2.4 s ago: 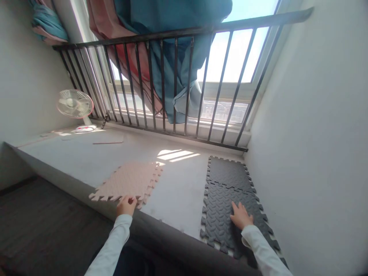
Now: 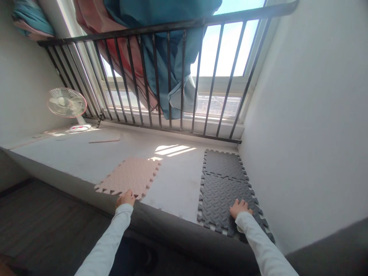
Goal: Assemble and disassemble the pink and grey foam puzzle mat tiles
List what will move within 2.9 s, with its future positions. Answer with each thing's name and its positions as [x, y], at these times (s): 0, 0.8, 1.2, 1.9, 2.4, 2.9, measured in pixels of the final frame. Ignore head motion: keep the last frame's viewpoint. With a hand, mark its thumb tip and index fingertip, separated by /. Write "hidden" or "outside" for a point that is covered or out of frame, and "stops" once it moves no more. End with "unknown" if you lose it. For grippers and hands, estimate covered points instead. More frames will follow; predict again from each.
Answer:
pink foam puzzle tile: [131, 178] [138, 175] [144, 176] [140, 176] stops

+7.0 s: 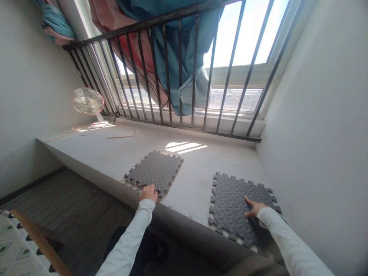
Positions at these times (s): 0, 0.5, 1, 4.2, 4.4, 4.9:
grey foam puzzle tile: [241, 208] [241, 208] [241, 208] [189, 180] [237, 199] [242, 197]
left hand: [155, 192]/[155, 191] [156, 191]/[155, 191] [177, 200]/[179, 195] [207, 210]/[207, 204] [248, 248]/[248, 235] [221, 211]/[219, 199]

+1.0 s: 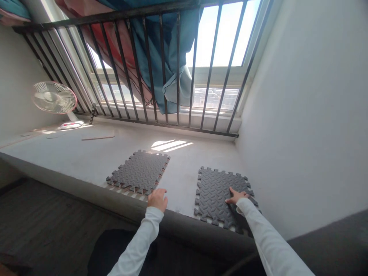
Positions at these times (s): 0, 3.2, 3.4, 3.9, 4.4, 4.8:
grey foam puzzle tile: [223, 197] [176, 177] [219, 189] [223, 187] [222, 189] [221, 195]
left hand: [164, 197]/[167, 193] [193, 203]/[192, 198] [228, 230]/[228, 219] [206, 202]/[204, 192] [204, 207]/[206, 199] [203, 216]/[207, 208]
right hand: [227, 200]/[230, 188] [230, 255]/[229, 244] [239, 256]/[241, 244] [252, 265]/[250, 250] [246, 248]/[241, 232] [244, 229]/[243, 215]

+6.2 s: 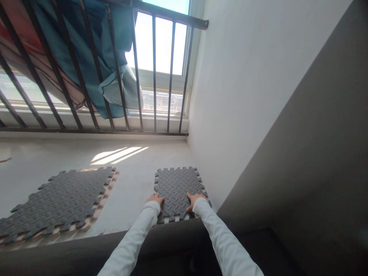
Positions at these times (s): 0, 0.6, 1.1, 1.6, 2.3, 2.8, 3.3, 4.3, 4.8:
grey foam puzzle tile: [62, 200] [62, 200] [62, 200] [62, 200] [62, 200] [62, 200] [74, 199] [135, 194] [124, 195]
left hand: [158, 214]/[163, 199] [163, 210]/[161, 192] [163, 208]/[160, 192] [162, 202]/[160, 191] [166, 210]/[166, 197] [98, 215]/[105, 206] [104, 206]/[111, 200] [164, 204]/[165, 196] [151, 208]/[155, 201]
right hand: [187, 214]/[187, 193] [186, 213]/[190, 193] [186, 211]/[190, 193] [183, 207]/[190, 193] [190, 214]/[186, 191] [191, 210]/[185, 190] [191, 210]/[185, 190] unknown

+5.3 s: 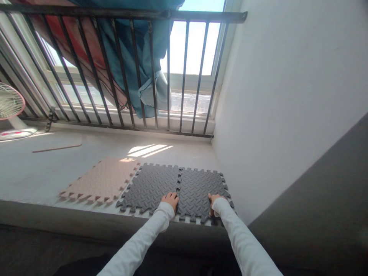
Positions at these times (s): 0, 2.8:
left hand: [174, 209]/[179, 201] [181, 194]/[179, 189]

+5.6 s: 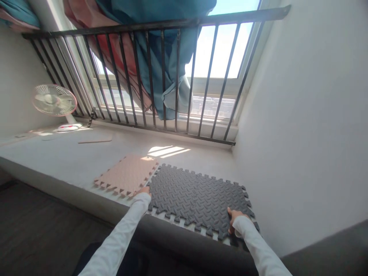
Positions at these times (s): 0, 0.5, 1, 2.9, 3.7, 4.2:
pink foam puzzle tile: [128, 175] [129, 175] [193, 176] [217, 166] stops

